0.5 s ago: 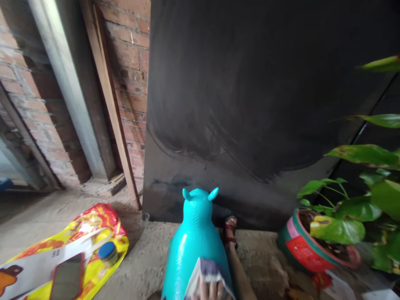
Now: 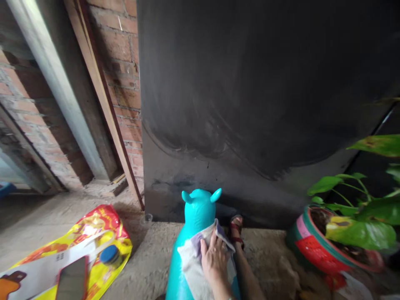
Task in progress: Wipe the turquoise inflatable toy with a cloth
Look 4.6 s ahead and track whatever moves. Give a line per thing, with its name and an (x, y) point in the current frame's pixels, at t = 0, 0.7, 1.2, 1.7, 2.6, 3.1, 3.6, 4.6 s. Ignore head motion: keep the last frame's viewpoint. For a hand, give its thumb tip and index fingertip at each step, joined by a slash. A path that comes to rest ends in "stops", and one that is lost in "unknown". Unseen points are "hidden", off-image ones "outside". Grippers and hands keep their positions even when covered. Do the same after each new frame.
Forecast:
white and purple striped cloth: (204, 262) outside outside (193, 263) (199, 250) (201, 264) (199, 270) (198, 289)
left hand: (207, 243)/(205, 240) outside/(166, 293) outside (160, 265)/(161, 245) (194, 265)/(186, 249) (190, 283)/(182, 262) unknown
right hand: (206, 240)/(214, 229) (222, 296)/(220, 290) (232, 288)/(225, 295) (246, 236)/(238, 237) (206, 257)/(210, 237) (201, 282)/(209, 257) (195, 297)/(194, 272) outside

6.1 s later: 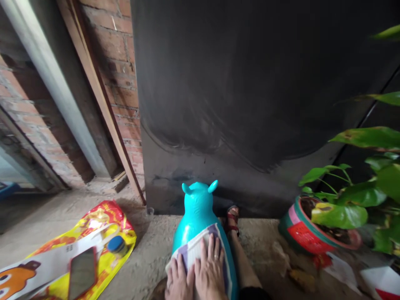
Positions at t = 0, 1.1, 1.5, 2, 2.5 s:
white and purple striped cloth: (196, 253) (203, 261) (202, 233) (206, 262) (206, 253)
left hand: (193, 270)/(186, 259) (197, 268)/(192, 250) (203, 242)/(196, 226) (206, 289)/(201, 258) (208, 265)/(205, 243)
right hand: (192, 260)/(201, 240) (208, 261)/(216, 247) (209, 225)/(214, 214) (215, 263)/(224, 253) (216, 245)/(222, 234)

